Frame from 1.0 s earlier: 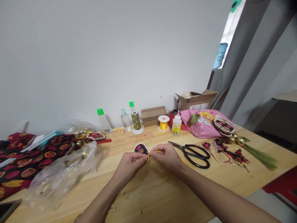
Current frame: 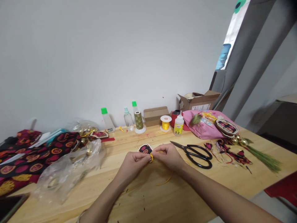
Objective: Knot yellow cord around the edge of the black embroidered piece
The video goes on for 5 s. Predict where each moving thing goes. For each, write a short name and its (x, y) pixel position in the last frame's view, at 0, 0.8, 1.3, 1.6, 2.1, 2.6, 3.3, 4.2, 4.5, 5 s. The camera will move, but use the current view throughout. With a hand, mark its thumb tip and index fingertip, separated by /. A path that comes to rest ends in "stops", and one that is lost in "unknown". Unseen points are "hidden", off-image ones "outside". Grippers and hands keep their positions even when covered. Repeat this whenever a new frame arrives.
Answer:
left hand: (152, 156)/(153, 163) (151, 155)/(154, 157) (152, 157)/(155, 156) (151, 156)/(154, 155) (151, 155)/(153, 155) (151, 157)/(151, 157) (151, 157)/(152, 156) (150, 156)/(151, 157) (151, 156)/(151, 158) (151, 158)/(151, 160)

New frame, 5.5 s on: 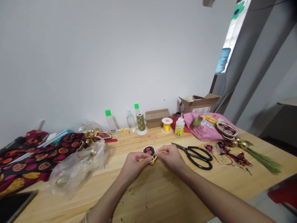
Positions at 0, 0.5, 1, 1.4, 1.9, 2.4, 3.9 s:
left hand: (153, 158)/(154, 159) (152, 159)/(153, 161) (152, 157)/(152, 159) (152, 157)/(153, 160) (152, 156)/(154, 158) (150, 154)/(152, 155) (154, 164)/(156, 167)
right hand: (156, 152)/(155, 154) (157, 153)/(156, 156) (152, 160)/(146, 156) (152, 158)/(149, 155) (153, 157)/(151, 156) (153, 156)/(151, 157) (161, 134)/(158, 133)

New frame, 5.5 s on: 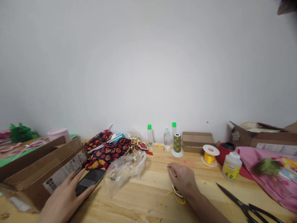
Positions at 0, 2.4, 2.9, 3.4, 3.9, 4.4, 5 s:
black embroidered piece: (179, 194) hidden hidden (179, 169) (179, 171) (179, 171) (181, 174)
yellow cord: (177, 196) hidden hidden (178, 175) (180, 177) (181, 178) (184, 179)

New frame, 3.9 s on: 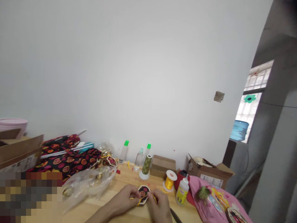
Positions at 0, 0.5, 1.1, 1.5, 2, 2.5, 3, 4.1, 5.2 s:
yellow cord: (142, 200) (143, 201) (146, 202) (146, 203) (146, 207) (145, 205) (145, 199) (143, 203) (143, 200)
left hand: (140, 199)/(140, 198) (140, 199)/(140, 201) (146, 204)/(145, 210) (145, 205)/(148, 206) (147, 206)/(148, 211) (147, 203)/(144, 209) (146, 201)/(144, 206) (144, 198)/(142, 205) (144, 196)/(140, 198)
right hand: (149, 193)/(146, 197) (146, 198)/(147, 208) (151, 190)/(149, 200) (152, 189)/(150, 199) (153, 189)/(151, 199) (153, 189)/(151, 199) (151, 199)/(148, 192) (145, 203)/(143, 205) (145, 201)/(144, 203)

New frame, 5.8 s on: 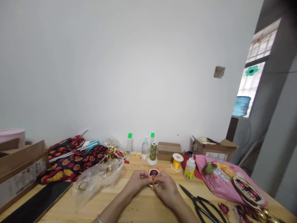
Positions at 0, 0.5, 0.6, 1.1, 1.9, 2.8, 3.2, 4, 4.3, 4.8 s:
yellow cord: (153, 185) (153, 183) (153, 183) (154, 185) (157, 186) (157, 187) (159, 185) (156, 186) stops
left hand: (154, 179)/(151, 179) (155, 182)/(153, 179) (156, 184)/(154, 179) (156, 185)/(154, 179) (155, 185)/(153, 180) (156, 182)/(155, 188) (156, 182)/(155, 188) (155, 185)/(156, 188) (158, 184)/(158, 187) (157, 182)/(157, 185)
right hand: (155, 184)/(152, 184) (154, 180)/(152, 186) (154, 181)/(152, 185) (159, 175)/(158, 178) (177, 163)/(175, 163) (168, 171)/(166, 168) (172, 170)/(169, 169) (160, 185)/(157, 186) (162, 184)/(157, 183) (160, 183)/(157, 183)

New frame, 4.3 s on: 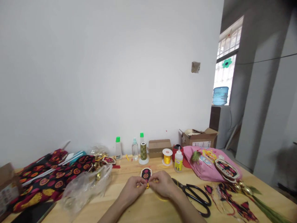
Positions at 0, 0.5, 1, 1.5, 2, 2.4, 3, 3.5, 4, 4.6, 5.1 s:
left hand: (147, 183)/(149, 186) (147, 181)/(148, 184) (148, 182)/(150, 184) (148, 182)/(150, 183) (148, 180)/(152, 182) (149, 180)/(152, 189) (145, 179)/(149, 177) (149, 180)/(152, 181) stops
right hand: (152, 183)/(148, 183) (151, 181)/(147, 183) (150, 178)/(148, 183) (151, 180)/(149, 181) (150, 177)/(148, 179) (150, 175)/(149, 178) (149, 177)/(148, 179) (150, 178)/(149, 180) (151, 174)/(151, 177) (149, 175)/(149, 178) (149, 174)/(148, 177)

